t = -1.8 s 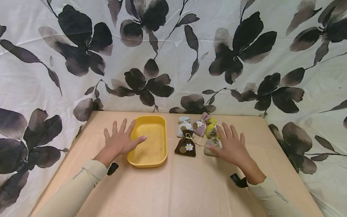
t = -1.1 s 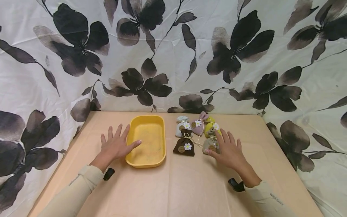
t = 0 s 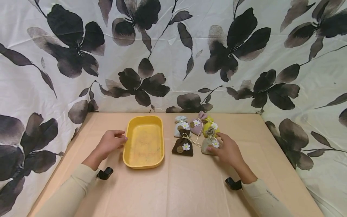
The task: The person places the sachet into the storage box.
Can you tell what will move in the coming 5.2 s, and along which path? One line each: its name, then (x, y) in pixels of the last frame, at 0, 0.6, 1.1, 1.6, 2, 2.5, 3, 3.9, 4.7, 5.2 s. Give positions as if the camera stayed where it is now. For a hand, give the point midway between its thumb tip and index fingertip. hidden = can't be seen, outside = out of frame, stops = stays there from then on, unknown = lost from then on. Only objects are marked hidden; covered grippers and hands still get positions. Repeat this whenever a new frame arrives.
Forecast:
gray-green sachet: (209, 145) (210, 146) (210, 146) (210, 146) (208, 143) (204, 138) (195, 136) (178, 131) (166, 125) (155, 122)
right hand: (216, 140) (216, 142) (215, 143) (216, 142) (216, 140) (211, 136) (202, 134) (185, 129) (171, 123) (161, 120)

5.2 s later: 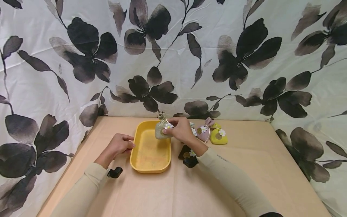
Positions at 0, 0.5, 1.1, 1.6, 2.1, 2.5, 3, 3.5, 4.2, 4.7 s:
gray-green sachet: (162, 129) (152, 125) (146, 125) (145, 127) (149, 131) stops
right hand: (168, 127) (157, 123) (152, 124) (152, 127) (161, 122) (178, 125) (200, 142) (197, 151) (197, 151) (198, 147)

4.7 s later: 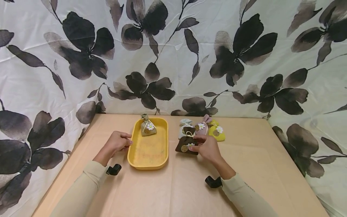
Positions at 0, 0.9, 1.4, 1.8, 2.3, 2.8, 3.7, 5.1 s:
dark brown sachet: (187, 143) (176, 137) (167, 132) (162, 128) (159, 125) (153, 126) (141, 132) (146, 139)
right hand: (195, 143) (186, 136) (177, 131) (171, 127) (168, 123) (163, 124) (149, 133) (171, 128)

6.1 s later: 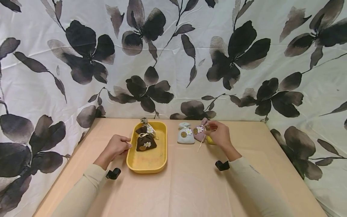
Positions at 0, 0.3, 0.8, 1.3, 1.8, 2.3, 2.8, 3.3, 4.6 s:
yellow sachet: (210, 139) (210, 139) (210, 139) (215, 136) (215, 133) (216, 132) (215, 132) (208, 132) (189, 128)
right hand: (211, 128) (218, 129) (222, 131) (220, 134) (221, 132) (223, 132) (221, 130) (216, 130) (198, 126)

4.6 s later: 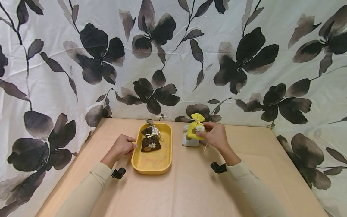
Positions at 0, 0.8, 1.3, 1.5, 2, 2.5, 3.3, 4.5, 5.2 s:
yellow sachet: (196, 129) (183, 127) (175, 124) (172, 124) (169, 124) (166, 123) (164, 123) (166, 134) (166, 134)
right hand: (204, 129) (190, 127) (181, 125) (179, 125) (175, 125) (171, 125) (167, 127) (207, 130) (212, 135)

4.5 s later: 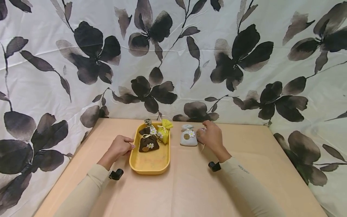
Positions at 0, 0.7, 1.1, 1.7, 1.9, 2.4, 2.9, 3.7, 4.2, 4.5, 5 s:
pink sachet: hidden (203, 133) (203, 132) (203, 130) (204, 130) (207, 128) (201, 128) (193, 127) (185, 128) (177, 127) (166, 127)
right hand: (205, 127) (210, 132) (208, 133) (210, 131) (211, 131) (213, 130) (209, 130) (202, 130) (193, 132) (186, 132) (176, 133)

